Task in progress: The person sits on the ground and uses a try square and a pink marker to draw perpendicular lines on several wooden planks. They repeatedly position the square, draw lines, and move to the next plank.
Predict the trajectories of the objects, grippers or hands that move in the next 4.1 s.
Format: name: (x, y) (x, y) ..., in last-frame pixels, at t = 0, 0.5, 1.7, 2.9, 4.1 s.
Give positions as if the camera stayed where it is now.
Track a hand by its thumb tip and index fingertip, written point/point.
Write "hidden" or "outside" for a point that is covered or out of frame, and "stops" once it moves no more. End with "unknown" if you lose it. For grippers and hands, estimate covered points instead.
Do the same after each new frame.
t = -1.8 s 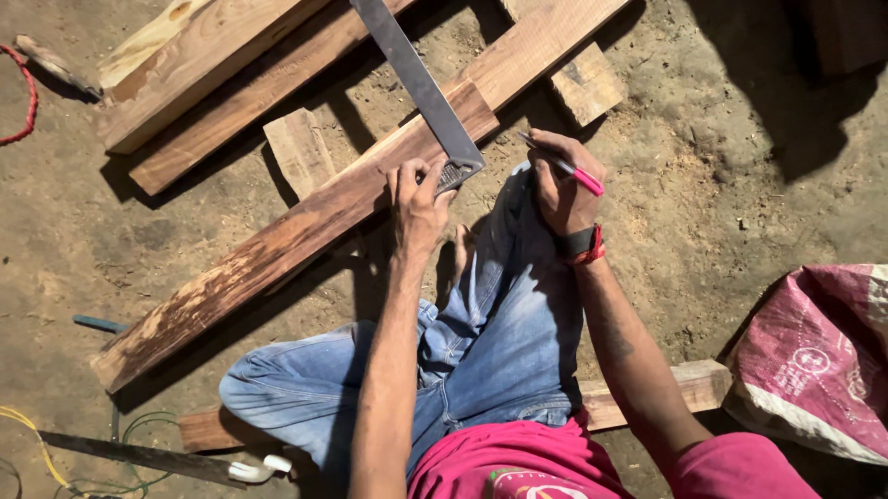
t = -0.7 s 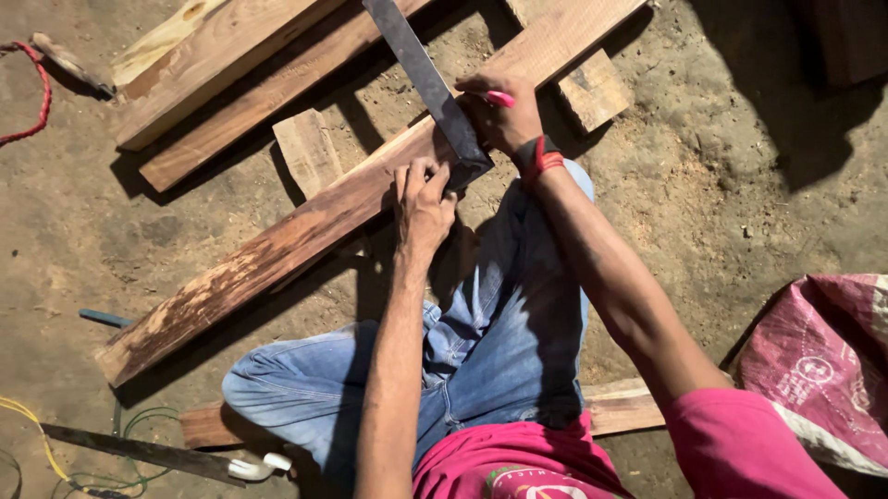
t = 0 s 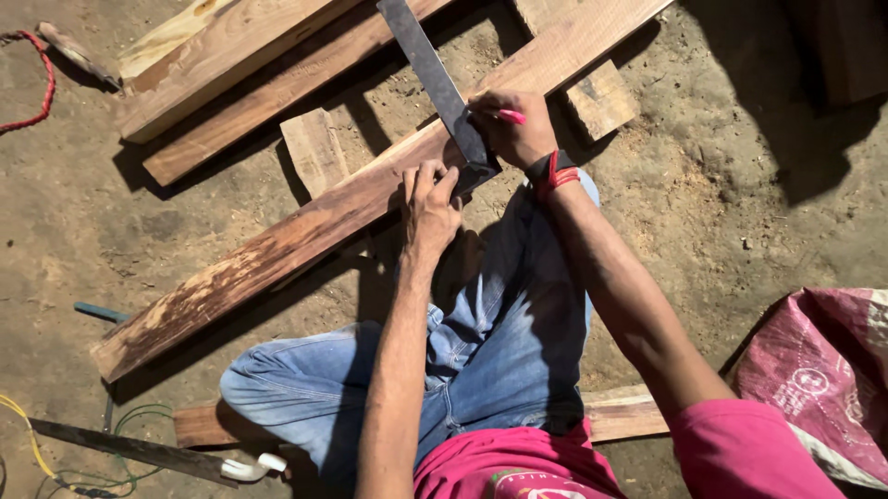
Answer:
metal try square: (443, 97) (442, 92) (203, 210) (382, 140) (392, 98)
pink marker pen: (501, 114) (500, 117) (487, 88) (623, 70) (591, 58)
left hand: (455, 200)/(457, 171) (456, 199)/(457, 171) (279, 280)/(248, 254) (420, 217)/(398, 182) (420, 194)/(409, 164)
right hand: (474, 116)/(472, 106) (471, 114)/(471, 105) (492, 137)/(488, 82) (564, 94)/(574, 69) (548, 88)/(560, 68)

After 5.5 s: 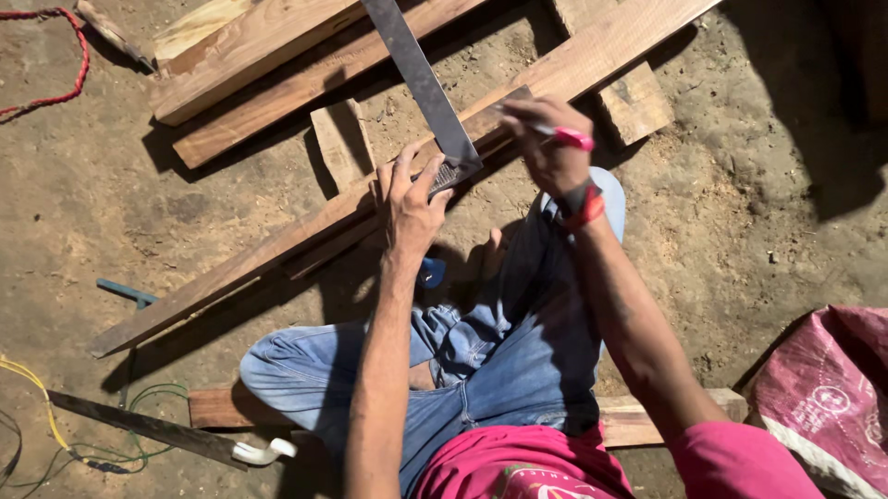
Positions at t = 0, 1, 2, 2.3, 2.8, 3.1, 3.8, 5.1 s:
metal try square: (429, 91) (426, 88) (453, 80) (451, 80) (450, 80) (452, 80) (448, 68) (333, 250)
pink marker pen: (552, 132) (517, 147) (613, 136) (613, 136) (610, 137) (611, 135) (544, 135) (375, 294)
left hand: (450, 193)/(440, 158) (447, 196)/(442, 161) (471, 181)/(464, 146) (469, 182)/(463, 147) (468, 184)/(461, 148) (470, 182)/(462, 146) (468, 182)/(465, 144) (435, 305)/(395, 296)
right hand: (509, 115)/(509, 106) (489, 156)/(480, 147) (578, 122)/(577, 113) (577, 123)/(574, 114) (576, 124)/(575, 115) (576, 121)/(575, 109) (518, 139)/(507, 119) (428, 328)/(405, 283)

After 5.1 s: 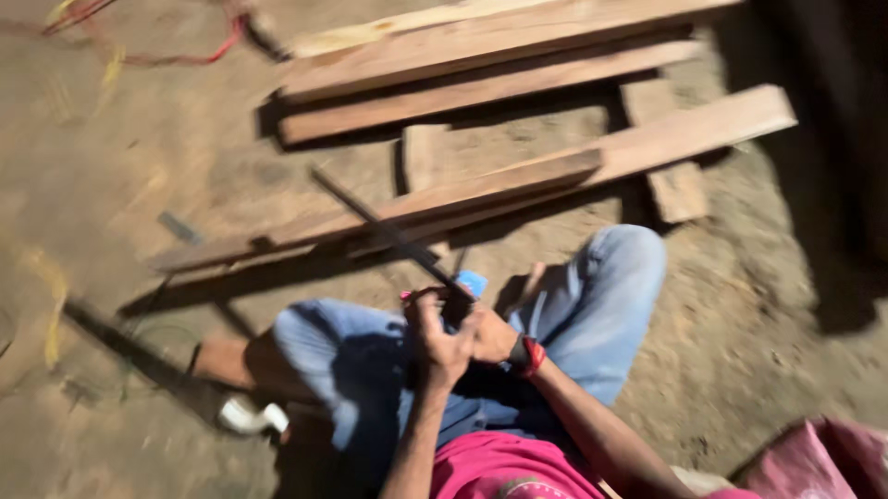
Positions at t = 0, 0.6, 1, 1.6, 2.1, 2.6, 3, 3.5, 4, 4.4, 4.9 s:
metal try square: (400, 241) (650, 200) (725, 227) (642, 200) (465, 200) (405, 152) (400, 167) stops
pink marker pen: (416, 295) (605, 264) (653, 274) (589, 257) (351, 304) (346, 318) (353, 317) (356, 317) (354, 317) (354, 317) (358, 291)
dark reddish mottled wooden plank: (386, 212) (382, 218) (439, 204) (578, 156) stops
left hand: (480, 311)/(448, 292) (309, 242)/(300, 216) (385, 234)/(375, 208) (568, 284)/(564, 250) (353, 300)/(372, 289) (346, 309)/(363, 299) (354, 311)/(375, 303) (356, 313)/(376, 305) (357, 313)/(377, 305) (358, 313)/(377, 306) (379, 274)/(381, 268)
right hand: (454, 340)/(446, 293) (597, 299)/(611, 284) (635, 300)/(648, 293) (579, 295)/(589, 292) (483, 260)/(485, 227) (447, 226)/(442, 196) (444, 232)/(435, 204) (440, 233)/(430, 203) (449, 231)/(435, 201) (449, 232)/(437, 200) (448, 238)/(432, 204)

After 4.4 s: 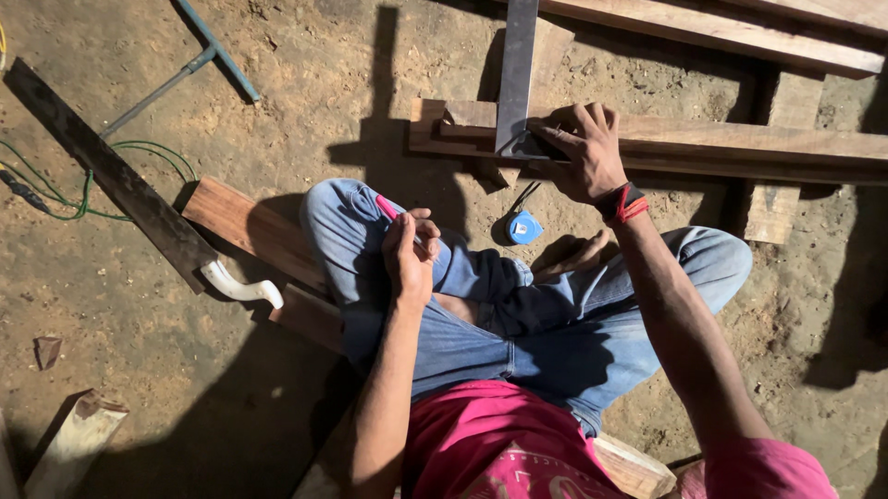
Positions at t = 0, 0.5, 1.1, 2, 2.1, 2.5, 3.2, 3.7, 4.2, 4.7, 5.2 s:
metal try square: (516, 76) (513, 75) (507, 76) (503, 70) (504, 69) (503, 70) (486, 70) stops
pink marker pen: (397, 218) (417, 193) (481, 127) (473, 87) (477, 72) (453, 79) (398, 207) (400, 206) (452, 117) (453, 113) (400, 217)
left hand: (404, 216)/(424, 215) (449, 183)/(450, 177) (497, 117)/(493, 105) (491, 92)/(482, 109) (495, 79)/(487, 90) (477, 75)/(477, 66) (410, 194)/(407, 187) (415, 193)/(411, 183) (468, 103)/(465, 94) (471, 100)/(468, 93) (416, 198)/(414, 189)
right hand: (533, 166)/(537, 125) (530, 172)/(530, 127) (529, 172)/(528, 127) (532, 165)/(525, 127) (531, 167)/(525, 128) (529, 170)/(524, 126) (505, 163)/(505, 129) stops

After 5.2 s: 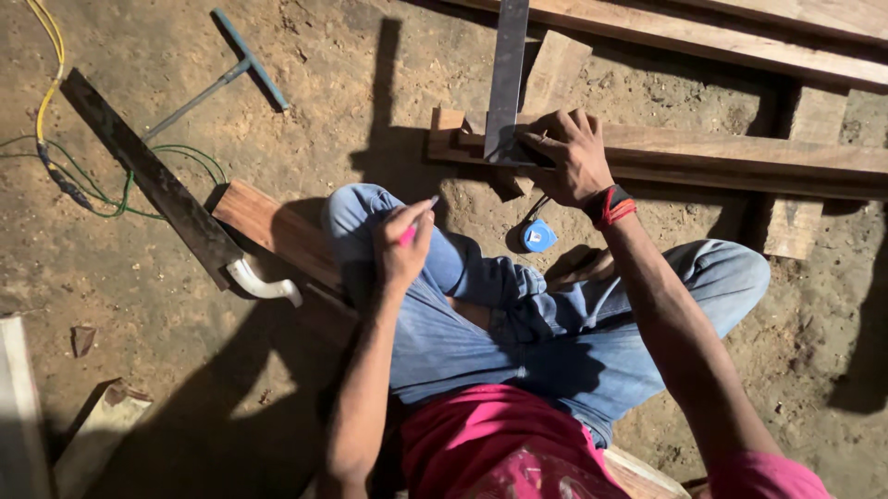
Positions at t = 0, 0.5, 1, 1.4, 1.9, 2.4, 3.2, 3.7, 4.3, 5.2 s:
metal try square: (506, 80) (558, 69) (467, 185) (435, 270) (399, 270) (442, 256) (442, 256) (442, 256) (435, 257) (388, 232)
pink marker pen: (416, 223) (417, 219) (523, 257) (466, 267) (499, 224) (526, 176) (524, 132) outside (455, 259) (372, 262)
dark reddish mottled wooden plank: (694, 147) (694, 147) (694, 147) (694, 147) (694, 147) (681, 182) (677, 91) (678, 35) (660, 31) (660, 31)
light tan wooden plank: (666, 173) (666, 173) (666, 173) (666, 173) (666, 173) (666, 173) (666, 173) (691, 160) (683, 178) (690, 168)
left hand: (433, 205)/(431, 196) (431, 206)/(428, 193) (527, 279)/(538, 245) (485, 290)/(484, 256) (517, 239)/(521, 209) (545, 196)/(541, 166) (541, 184)/(544, 107) (520, 8)/outside (471, 276)/(462, 242) (392, 249)/(386, 230)
right hand: (522, 172)/(522, 137) (553, 151)/(563, 123) (574, 302)/(551, 278) (585, 226)/(596, 204) (649, 193)/(651, 183) (694, 199)/(671, 204) (703, 180)/(685, 160) (691, 173)/(679, 170) (679, 166)/(671, 170) (602, 163)/(600, 136)

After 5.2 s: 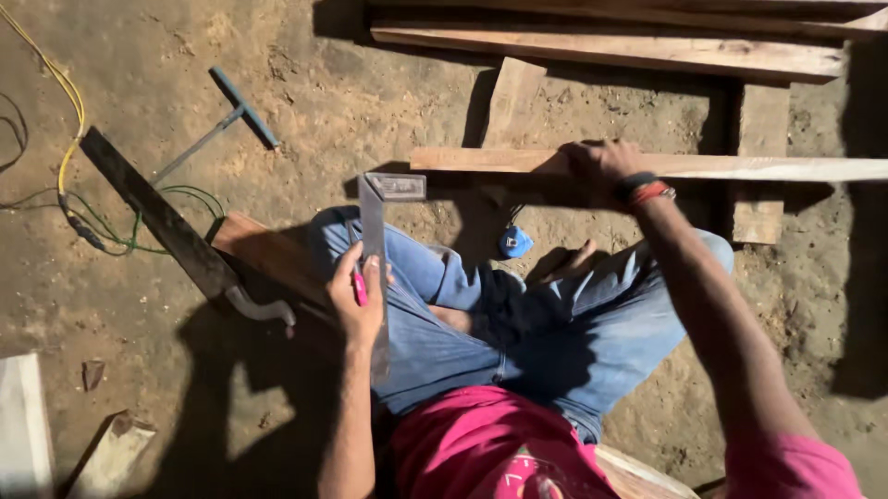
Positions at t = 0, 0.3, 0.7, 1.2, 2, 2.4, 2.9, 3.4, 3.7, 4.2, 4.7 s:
metal try square: (373, 249) (400, 231) (498, 202) (492, 201) stops
pink marker pen: (357, 274) (379, 242) (477, 213) (471, 229) (442, 204) (459, 121) (449, 127) (441, 107) (464, 167) (461, 169) (444, 246)
left hand: (375, 261)/(368, 245) (400, 226)/(388, 207) (501, 205)/(488, 182) (493, 224)/(477, 201) (454, 183)/(449, 168) (464, 139)/(458, 142) (460, 119)/(431, 131) (470, 92)/(466, 103) (479, 154)/(476, 153) (480, 154)/(477, 148) (465, 233)/(459, 222)
right hand: (570, 170)/(567, 146) (561, 168)/(564, 121) (534, 146)/(526, 102) (504, 142)/(514, 116) (504, 143)/(513, 118) (505, 144)/(510, 118) stops

